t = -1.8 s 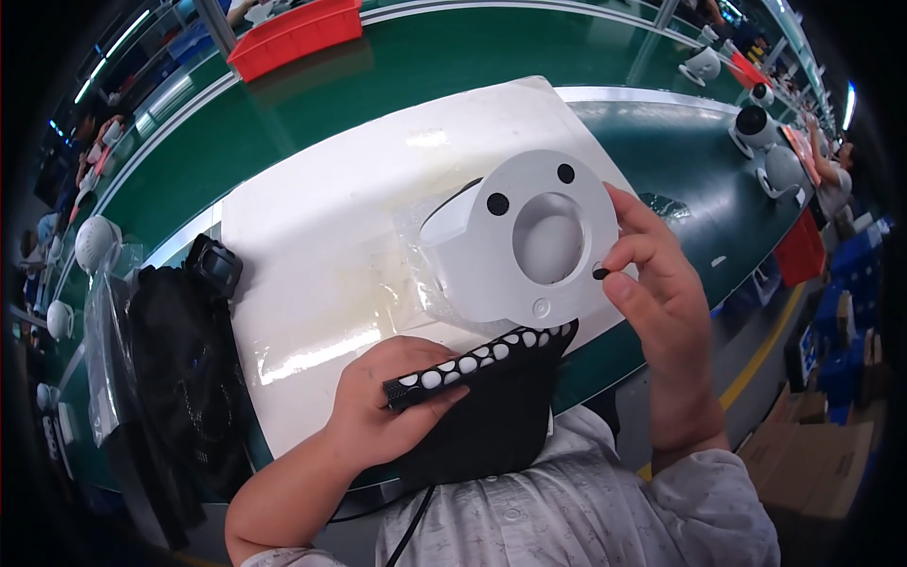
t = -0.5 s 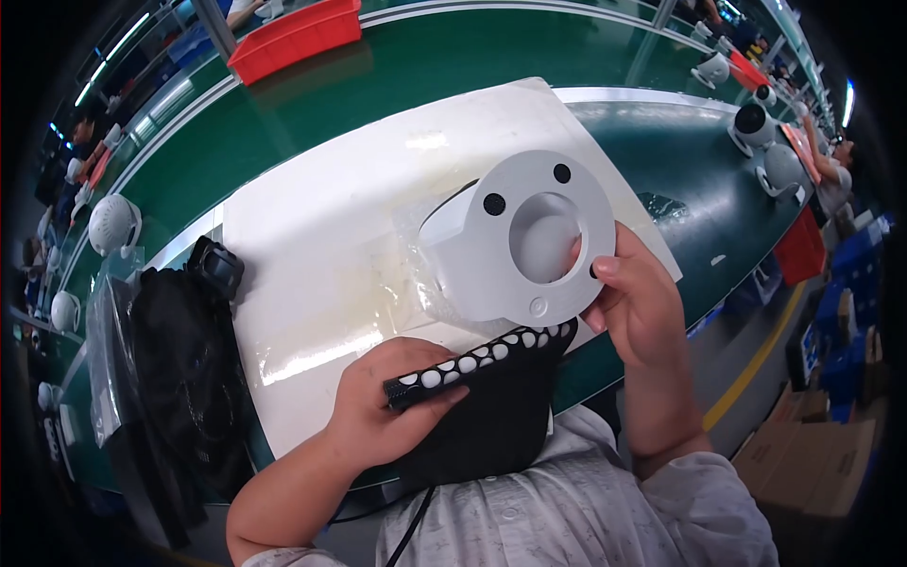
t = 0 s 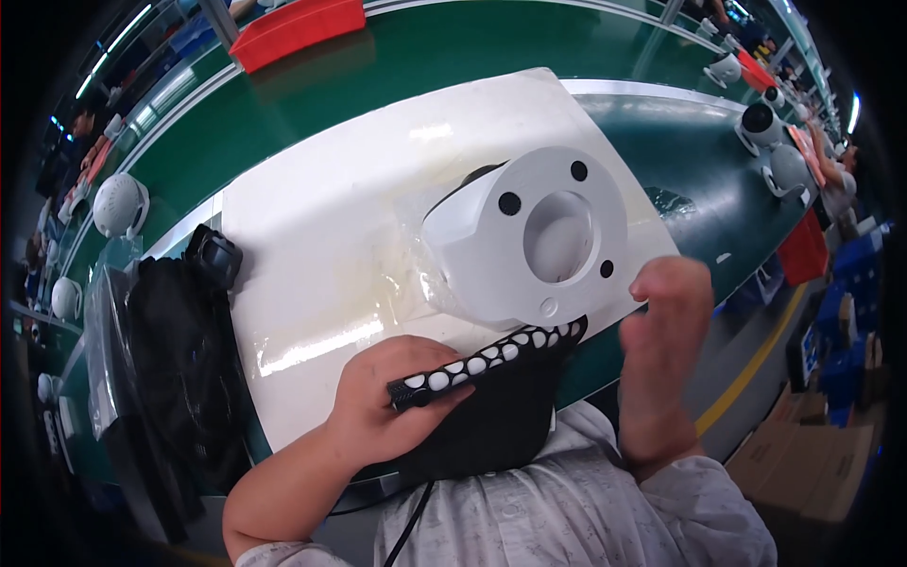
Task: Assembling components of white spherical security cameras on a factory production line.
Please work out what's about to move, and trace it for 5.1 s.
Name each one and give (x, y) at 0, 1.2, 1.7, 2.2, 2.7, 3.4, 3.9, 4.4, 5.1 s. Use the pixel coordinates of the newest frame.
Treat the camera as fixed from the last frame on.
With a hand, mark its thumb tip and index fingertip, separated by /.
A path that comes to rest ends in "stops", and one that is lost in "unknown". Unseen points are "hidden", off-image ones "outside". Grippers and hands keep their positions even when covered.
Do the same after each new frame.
white spherical camera: (527, 237) (527, 237) (527, 237) (527, 237) (527, 237) (425, 20) (397, 20) stops
black sheet of adhesive pads: (490, 400) (482, 403) (481, 402) (482, 402) (486, 401) (477, 394) (445, 390) (390, 345) (411, 350)
left hand: (457, 394)/(459, 368) (455, 393)/(454, 370) (460, 391)/(456, 371) (458, 393)/(454, 370) (458, 389)/(454, 366) (448, 395)/(450, 369) (420, 386)/(412, 364) (341, 307)/(343, 285) (359, 309)/(346, 289)
right hand: (614, 313)/(643, 270) (574, 308)/(587, 297) (580, 326)/(579, 302) (566, 313)/(605, 223) (602, 227)/(610, 139) (437, 76)/(444, 72) (481, 117)/(473, 116) (454, 274)/(428, 174) (437, 272)/(425, 245)

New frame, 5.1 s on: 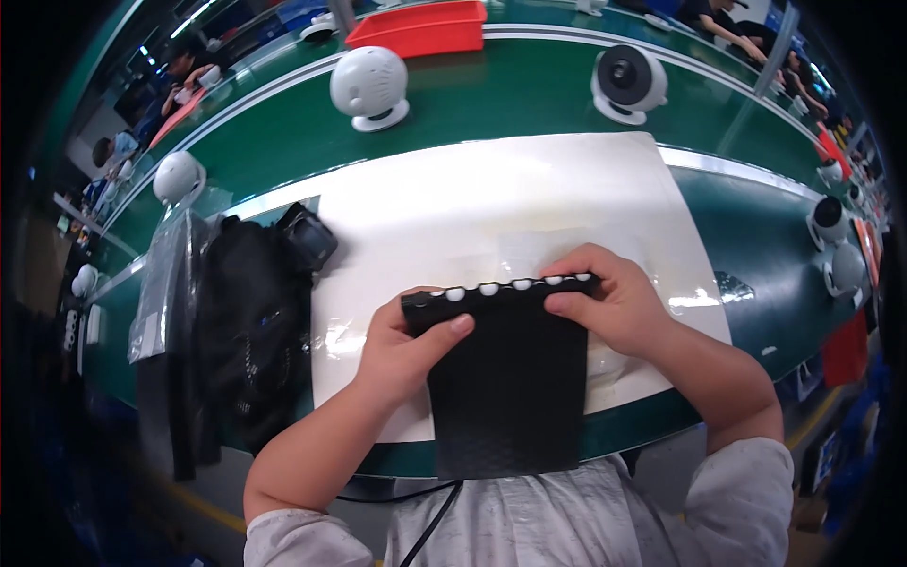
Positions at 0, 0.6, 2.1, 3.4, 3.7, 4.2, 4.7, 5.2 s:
white spherical camera: (370, 86) (370, 86) (611, 295) (600, 297) stops
black sheet of adhesive pads: (506, 371) (504, 378) (525, 448) (534, 438) (535, 436) (523, 438) (535, 429) (530, 434)
small black round pad: hidden hidden hidden hidden hidden (574, 401) (655, 248) (653, 257)
small black round pad: hidden hidden hidden (620, 410) (646, 381) (645, 436) (681, 341) (703, 201)
left hand: (467, 321)/(457, 298) (481, 322)/(473, 308) (511, 421)/(518, 409) (516, 412)/(506, 403) (512, 413)/(503, 404) (515, 409)/(507, 403) (512, 408)/(508, 397) (512, 405)/(502, 396)
right hand: (549, 306)/(542, 277) (579, 253)/(548, 169) (681, 261)/(652, 243) (601, 419)/(612, 424) (608, 399)/(624, 393) (576, 428)/(587, 429) (672, 252)/(720, 155) (655, 315)/(678, 217)

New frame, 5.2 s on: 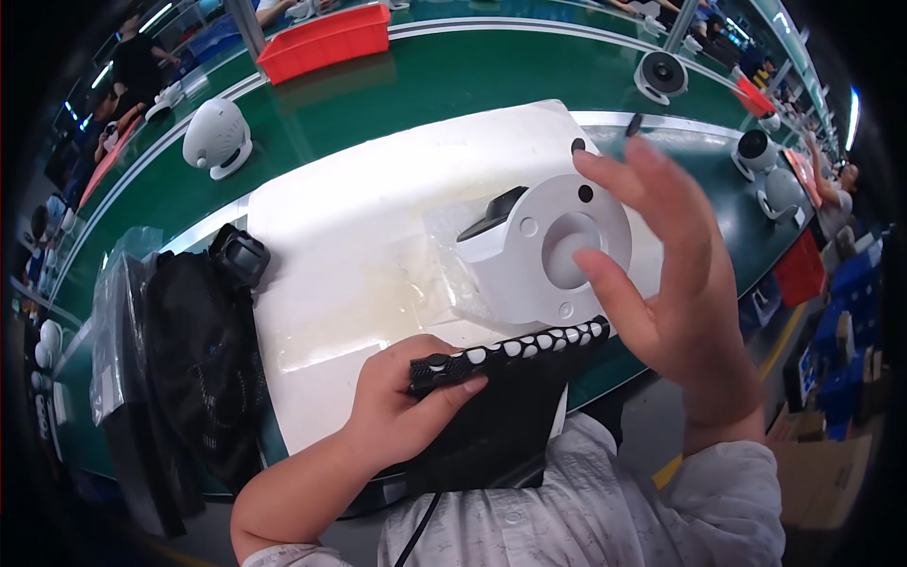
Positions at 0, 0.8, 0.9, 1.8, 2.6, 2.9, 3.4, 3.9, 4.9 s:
small black round pad: (578, 146) (528, 234) (530, 235) (534, 244) (530, 239) stops
small black round pad: (633, 126) (512, 120) (518, 118) (532, 178) (517, 223) (630, 239) (620, 281) (616, 283) (625, 282)
right hand: (605, 253)/(611, 141) (568, 231)/(531, 135) (569, 236)/(530, 141) (556, 270)/(533, 196) (591, 279)/(539, 234) (625, 277)/(631, 249) (634, 282)/(628, 276) (623, 321)/(621, 287) (662, 316)/(684, 266)

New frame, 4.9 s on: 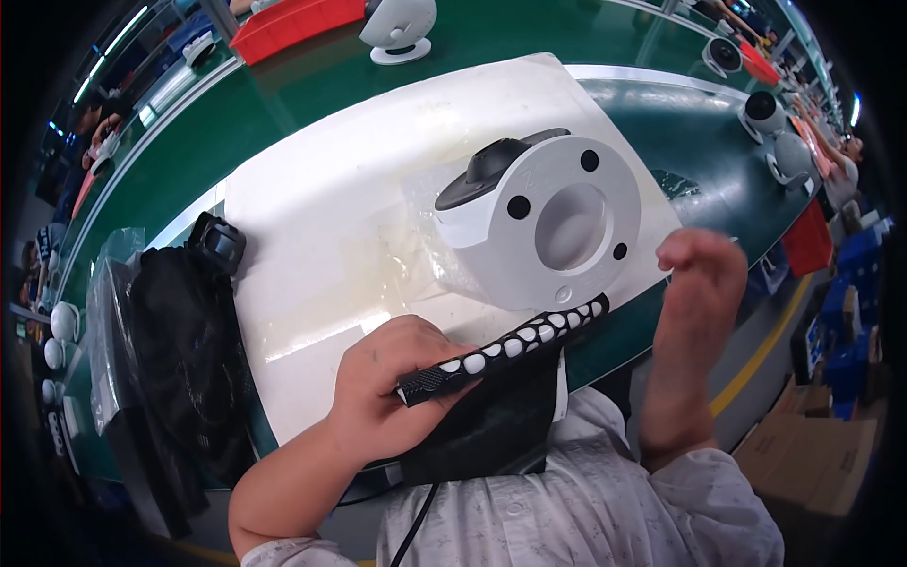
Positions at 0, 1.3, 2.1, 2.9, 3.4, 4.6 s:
white spherical camera: (540, 221) (540, 221) (547, 220) (443, 39) stops
white spherical camera: (398, 27) (398, 27) (398, 27) (398, 27) outside (501, 197)
black sheet of adhesive pads: (493, 393) (499, 395) (505, 389) (452, 344) (452, 346) (468, 389)
left hand: (467, 377)/(468, 352) (479, 397)/(489, 371) (478, 385)/(486, 359) (419, 325)/(417, 299) (409, 331)/(402, 302) (408, 374)/(395, 361)
right hand: (665, 291)/(690, 233) (583, 294)/(586, 290) (617, 227)/(600, 192) (440, 79)/(452, 71) (530, 44)/(530, 33) (613, 197)/(600, 169)

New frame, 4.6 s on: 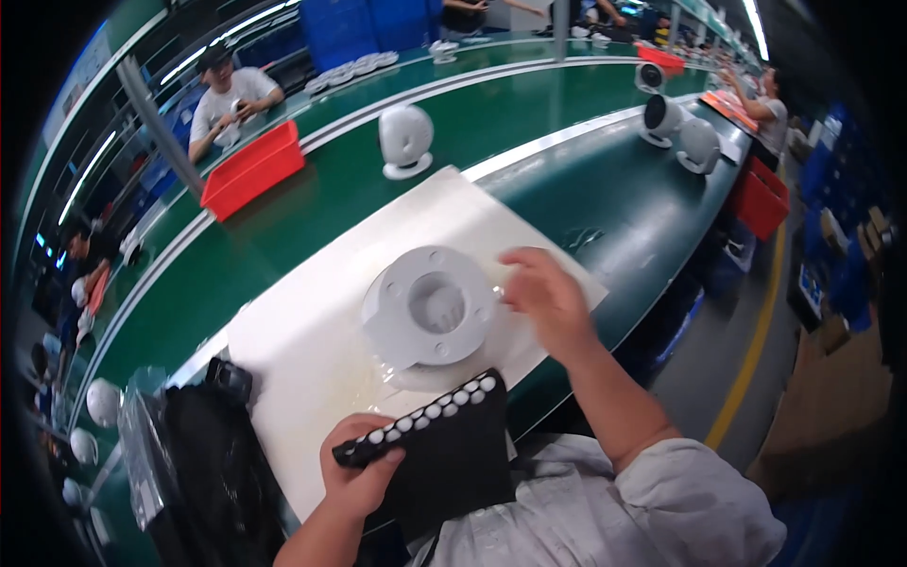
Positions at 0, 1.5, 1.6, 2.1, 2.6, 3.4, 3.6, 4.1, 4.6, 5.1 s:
left hand: (398, 452)/(386, 443) (424, 440)/(410, 442) (422, 440)/(410, 442) (422, 438)/(411, 423) (425, 438)/(415, 425) (432, 438)/(417, 425) (432, 439)/(417, 427) (436, 442)/(420, 430) (437, 442)/(423, 432) (439, 437)/(429, 428)
right hand: (510, 280)/(500, 259) (476, 407)/(469, 389) (475, 410)/(460, 414) (461, 245)/(448, 160) (463, 269)/(432, 194) (435, 283)/(384, 254) (445, 302)/(399, 272) (464, 344)/(465, 340) (475, 353)/(470, 336) (480, 386)/(468, 351)

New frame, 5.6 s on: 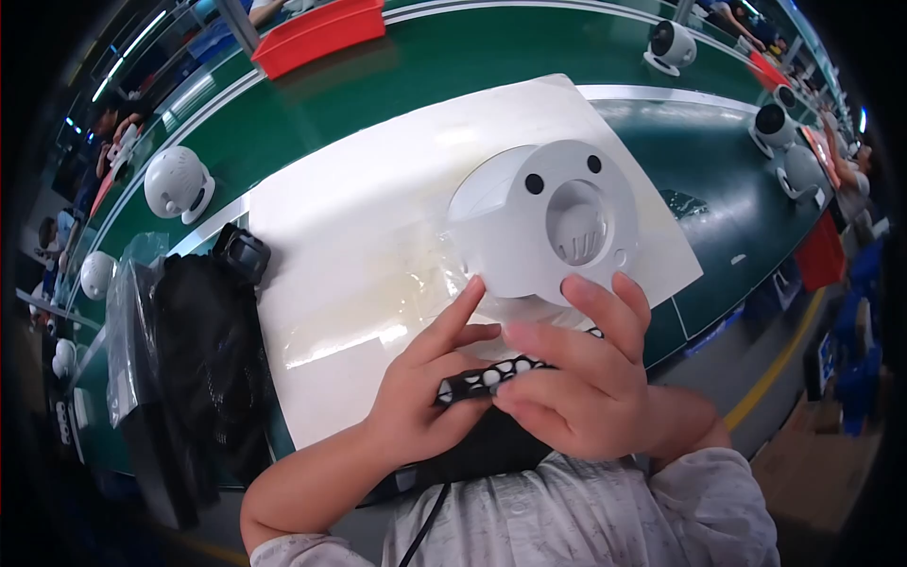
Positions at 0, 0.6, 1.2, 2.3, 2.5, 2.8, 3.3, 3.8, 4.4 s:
white spherical camera: (540, 225) (540, 225) (559, 189) (514, 4) stops
black sheet of adhesive pads: (489, 418) (521, 404) (515, 402) (515, 389) stops
left hand: (489, 391)/(483, 372) (500, 392)/(495, 371) (493, 393)/(492, 368) (489, 392)/(493, 349) (488, 389)/(491, 337) (489, 390)/(491, 339) (483, 395)/(485, 357) (485, 394)/(488, 358) (493, 377)/(489, 346)
right hand: (523, 382)/(531, 380) (634, 297)/(636, 266) (618, 180)/(595, 161) (475, 104)/(473, 98) (475, 104)/(473, 98) (474, 103)/(473, 98) (472, 105)/(470, 101) (470, 107)/(469, 103) (347, 154)/(349, 132)

